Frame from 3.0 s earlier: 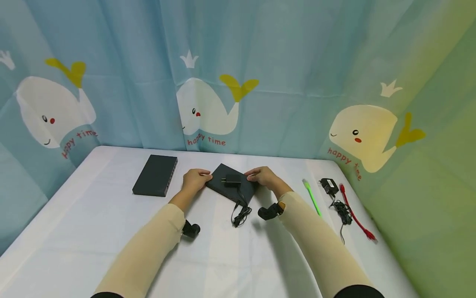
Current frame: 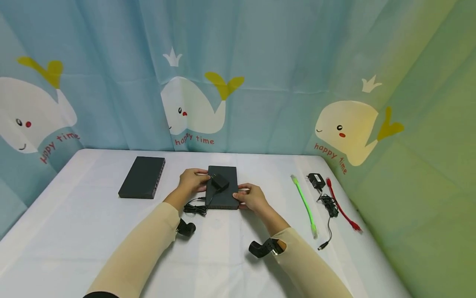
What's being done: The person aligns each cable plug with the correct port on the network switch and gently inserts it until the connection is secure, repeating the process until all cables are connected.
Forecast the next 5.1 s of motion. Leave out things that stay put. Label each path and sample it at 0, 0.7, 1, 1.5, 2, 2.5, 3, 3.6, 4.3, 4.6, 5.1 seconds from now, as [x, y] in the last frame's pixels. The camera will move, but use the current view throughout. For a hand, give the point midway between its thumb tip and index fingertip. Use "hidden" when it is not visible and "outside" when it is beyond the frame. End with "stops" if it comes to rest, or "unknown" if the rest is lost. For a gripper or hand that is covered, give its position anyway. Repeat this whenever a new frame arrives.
left hand: [218, 174] [218, 179] [218, 179] [220, 176] [224, 176] [218, 177] [218, 184] [219, 180] stops
right hand: [244, 191] [246, 179] [243, 174] [246, 176] [249, 181] [250, 180] [249, 181] [249, 182] [276, 173] [298, 172] [305, 182]

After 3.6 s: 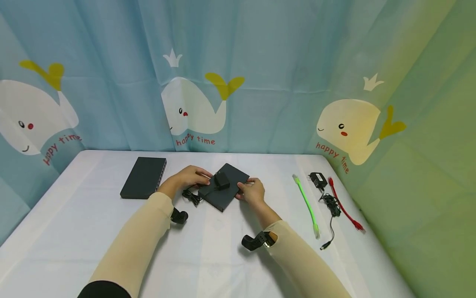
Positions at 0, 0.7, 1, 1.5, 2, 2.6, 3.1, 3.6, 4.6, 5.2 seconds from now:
green ethernet cable: [308, 205] [308, 205] [308, 205] [307, 204] [307, 204] [304, 205] [302, 208] [296, 213] [287, 218] [282, 220]
right hand: [251, 182] [277, 173] [299, 172] [307, 182] [307, 184] [306, 184] [301, 186] [293, 189] [279, 195] [271, 196]

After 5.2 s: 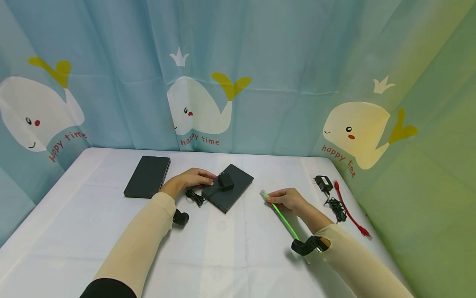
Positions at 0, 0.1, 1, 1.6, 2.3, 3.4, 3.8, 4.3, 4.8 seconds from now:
green ethernet cable: [286, 223] [285, 224] [274, 225] [269, 226] stops
right hand: [276, 199] [274, 199] [262, 202] [255, 203] stops

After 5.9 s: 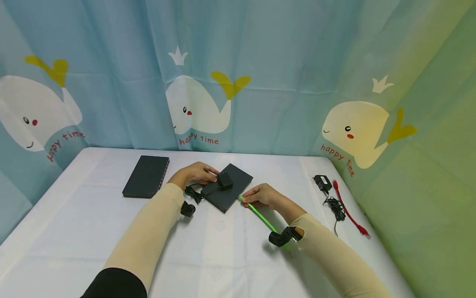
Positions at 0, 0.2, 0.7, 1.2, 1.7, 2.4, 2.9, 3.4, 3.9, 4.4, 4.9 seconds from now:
green ethernet cable: [267, 223] [267, 222] [268, 223] [268, 223] [268, 223] [268, 223] [268, 223] [267, 223] [255, 229] [238, 235] [217, 240]
left hand: [227, 178] [227, 178] [227, 178] [227, 177] [226, 178] [209, 185] [213, 188] [212, 187] [210, 179] [209, 173] [209, 171]
right hand: [251, 200] [252, 199] [259, 181] [256, 175] [253, 173] [253, 173] [253, 173] [252, 173] [255, 177] [255, 184] [252, 191]

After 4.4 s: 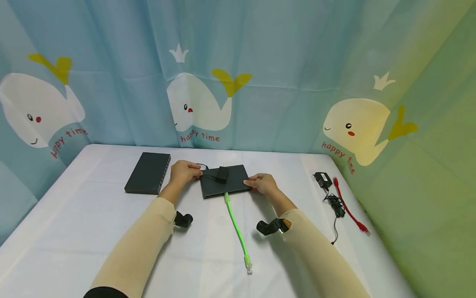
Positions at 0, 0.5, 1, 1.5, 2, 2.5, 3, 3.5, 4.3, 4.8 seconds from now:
black network switch: [225, 181] [222, 183] [222, 183] [223, 183] [215, 179] [208, 175] stops
black network switch: [148, 173] [148, 173] [148, 173] [148, 173] [148, 173] [148, 173] [148, 173] [148, 173] [148, 175] [145, 193]
green ethernet cable: [238, 231] [218, 236] [218, 235] [218, 236] [207, 230] [198, 223] stops
black power adapter with cord: [222, 175] [220, 175] [221, 175] [221, 175] [214, 172] [207, 167] stops
left hand: [210, 170] [210, 168] [207, 170] [210, 182] [203, 177] [195, 172] [192, 171] [157, 159] [145, 170] [142, 188]
right hand: [255, 182] [252, 189] [252, 188] [252, 189] [244, 185] [237, 181] stops

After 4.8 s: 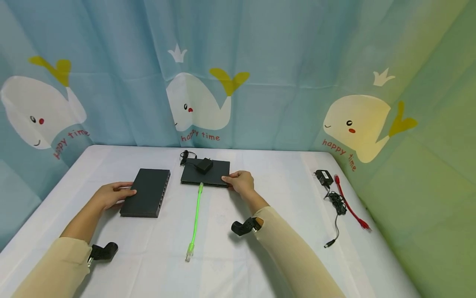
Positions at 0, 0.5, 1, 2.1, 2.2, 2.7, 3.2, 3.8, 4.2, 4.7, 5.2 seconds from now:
black network switch: [205, 172] [206, 173] [202, 172] [189, 171] stops
black network switch: [146, 193] [144, 211] [143, 221] [143, 221] [143, 221] [142, 221] [142, 221] [142, 221] [142, 222] [142, 222] [148, 221]
green ethernet cable: [196, 220] [196, 220] [193, 221] [177, 218] [171, 225] stops
black power adapter with cord: [205, 166] [205, 166] [200, 166] [187, 164] stops
left hand: [143, 188] [140, 206] [138, 215] [138, 215] [138, 215] [138, 214] [138, 214] [138, 214] [139, 214] [140, 213] [144, 212]
right hand: [234, 178] [235, 178] [231, 178] [219, 176] [219, 178] [202, 200] [182, 207] [171, 210] [171, 211] [172, 211] [178, 209]

